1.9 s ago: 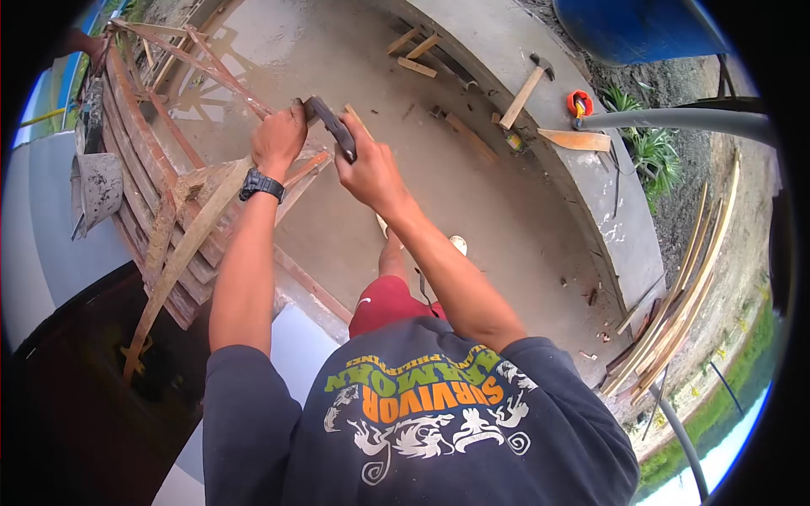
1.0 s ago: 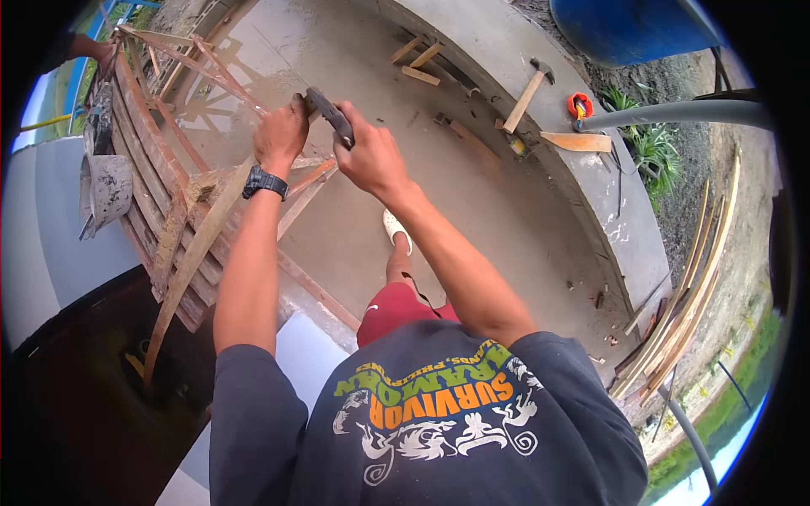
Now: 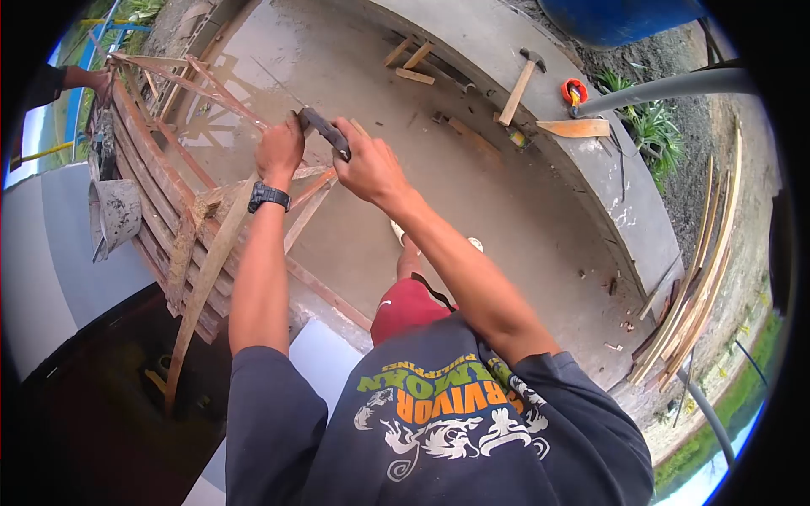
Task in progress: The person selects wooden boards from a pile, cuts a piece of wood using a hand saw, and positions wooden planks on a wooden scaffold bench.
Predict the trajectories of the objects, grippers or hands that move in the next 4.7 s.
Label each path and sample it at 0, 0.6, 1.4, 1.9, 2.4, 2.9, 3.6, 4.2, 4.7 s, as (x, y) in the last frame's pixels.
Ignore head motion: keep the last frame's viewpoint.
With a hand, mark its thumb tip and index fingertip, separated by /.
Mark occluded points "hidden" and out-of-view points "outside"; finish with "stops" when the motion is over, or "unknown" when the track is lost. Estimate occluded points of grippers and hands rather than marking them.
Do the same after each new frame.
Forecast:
hand saw with dark handle: (306, 111) (389, 175) (324, 133) (343, 150) (354, 179) (411, 230) (311, 100) (336, 69) outside
long wooden plank: (215, 253) (215, 252) (213, 267) (213, 262) (216, 256) (218, 260) (219, 251) (223, 243) (233, 217)
right hand: (351, 163)/(346, 131) (424, 248)/(418, 208) (368, 179)/(365, 147) (382, 205)/(377, 166) (410, 235)/(408, 198) (428, 258)/(422, 212) (373, 188)/(367, 153) (363, 165)/(359, 130) (503, 140)/(514, 113)

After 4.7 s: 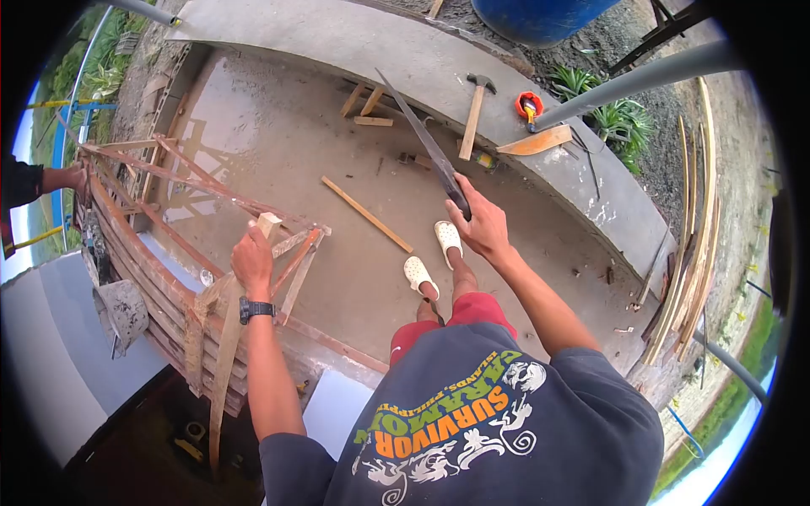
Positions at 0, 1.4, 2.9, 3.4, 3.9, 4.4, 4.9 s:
hand saw with dark handle: (434, 154) hidden hidden (487, 93) stops
long wooden plank: (233, 323) (210, 399) (194, 290) (170, 311) (145, 443) (151, 498) (140, 477)
left hand: (252, 223)/(259, 237) (252, 222)/(256, 232) (191, 393)/(174, 393) (278, 499)/outside outside outside unknown
right hand: (454, 206)/(461, 175) (241, 305)/(241, 285) unknown

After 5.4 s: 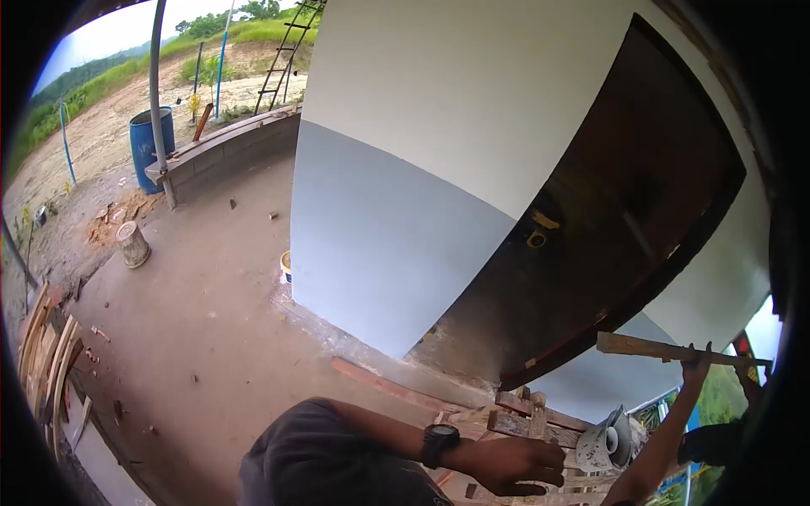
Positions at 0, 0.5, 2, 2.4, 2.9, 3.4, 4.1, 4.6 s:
long wooden plank: (683, 354) (730, 309) hidden hidden hidden hidden hidden hidden
left hand: (540, 491)/(554, 483) (318, 422)/(312, 420) (338, 438)/(333, 435) (314, 397)/(309, 397) (343, 430)/(335, 429) (333, 493)/(328, 488) (321, 498)/(317, 493) (308, 476)/(308, 471)
right hand: (711, 342)/(704, 340) (736, 326)/(731, 327) outside (319, 489)/(315, 489) outside outside outside outside

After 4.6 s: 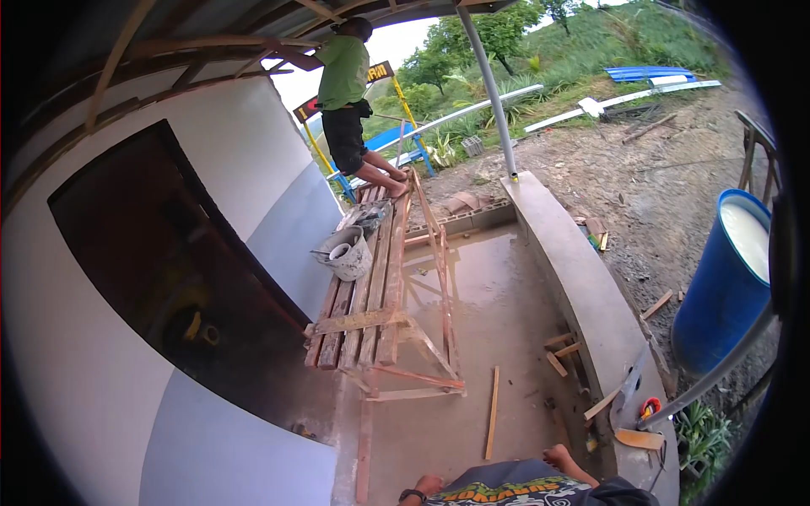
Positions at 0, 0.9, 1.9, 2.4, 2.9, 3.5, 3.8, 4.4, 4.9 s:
hand saw with dark handle: (629, 386) (629, 386) (629, 386) (629, 386) (629, 386) (630, 384) (628, 386) (615, 373) (554, 416)
left hand: (445, 482)/(442, 484) (425, 469)/(427, 472) (396, 483)/(395, 486) (439, 458)/(438, 464) (423, 473)/(422, 478) (439, 476)/(435, 481) (430, 477)/(425, 482) (396, 317)/(391, 303) (264, 192)/(252, 179)
right hand: (543, 453)/(543, 460) (528, 460)/(527, 466) (524, 476)/(522, 478) (564, 445)/(562, 446) (594, 424)/(601, 424) (605, 417)/(624, 402) (609, 418)/(626, 403) (601, 398)/(616, 384) (535, 442)/(555, 429)

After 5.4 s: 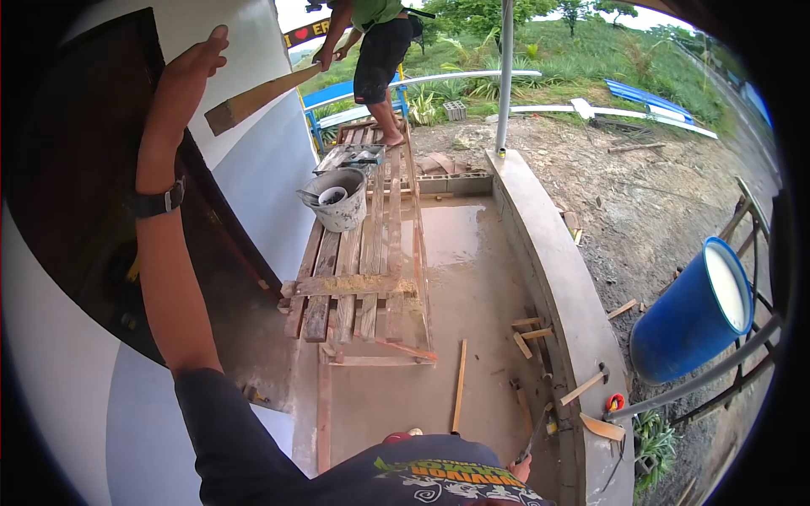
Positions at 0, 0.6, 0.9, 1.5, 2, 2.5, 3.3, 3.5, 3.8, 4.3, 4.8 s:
hand saw with dark handle: (532, 443) (523, 407) (500, 373) (414, 320) (391, 391) outside (366, 505) (413, 476) (376, 428) (402, 369) (451, 315)
long wooden plank: (268, 92) (306, 149) (315, 210) (336, 377) (377, 495) outside (337, 495) (332, 476) (346, 434) (347, 407) (312, 290)
left hand: (231, 37)/(225, 45) (297, 174)/(300, 188) (320, 276)/(320, 286) outside outside outside outside outside outside (295, 494)/(275, 483) (269, 319)/(260, 306)
right hand: (514, 463)/(530, 454) (519, 432)/(530, 422) (500, 401)/(508, 393) (410, 358)/(420, 333) (384, 439)/(396, 409) outside outside outside/(401, 503) (381, 447)/(375, 445) (407, 381)/(394, 378) (423, 305)/(424, 303)

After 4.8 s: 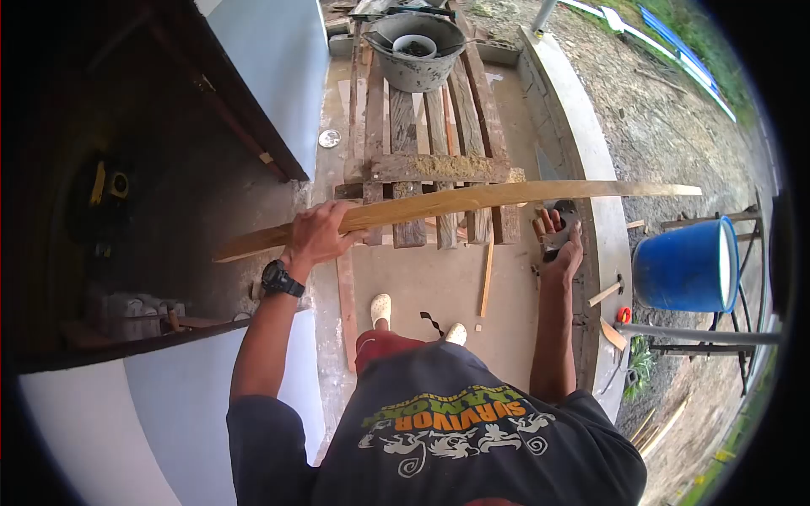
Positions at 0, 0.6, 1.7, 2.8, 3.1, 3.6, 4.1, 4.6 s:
hand saw with dark handle: (557, 221) (618, 339) (587, 263) (569, 249) (581, 254) stops
long wooden plank: (462, 199) (448, 192) (512, 189) (490, 189) (500, 188) stops
left hand: (365, 237)/(340, 217) (220, 216)/(214, 200) (544, 203)/(541, 179) (533, 187)/(527, 181) (533, 183)/(526, 181) stops
right hand: (579, 227)/(568, 218) (605, 370)/(607, 368) (578, 311)/(594, 292) (566, 312)/(576, 293) (578, 311)/(586, 290) stops

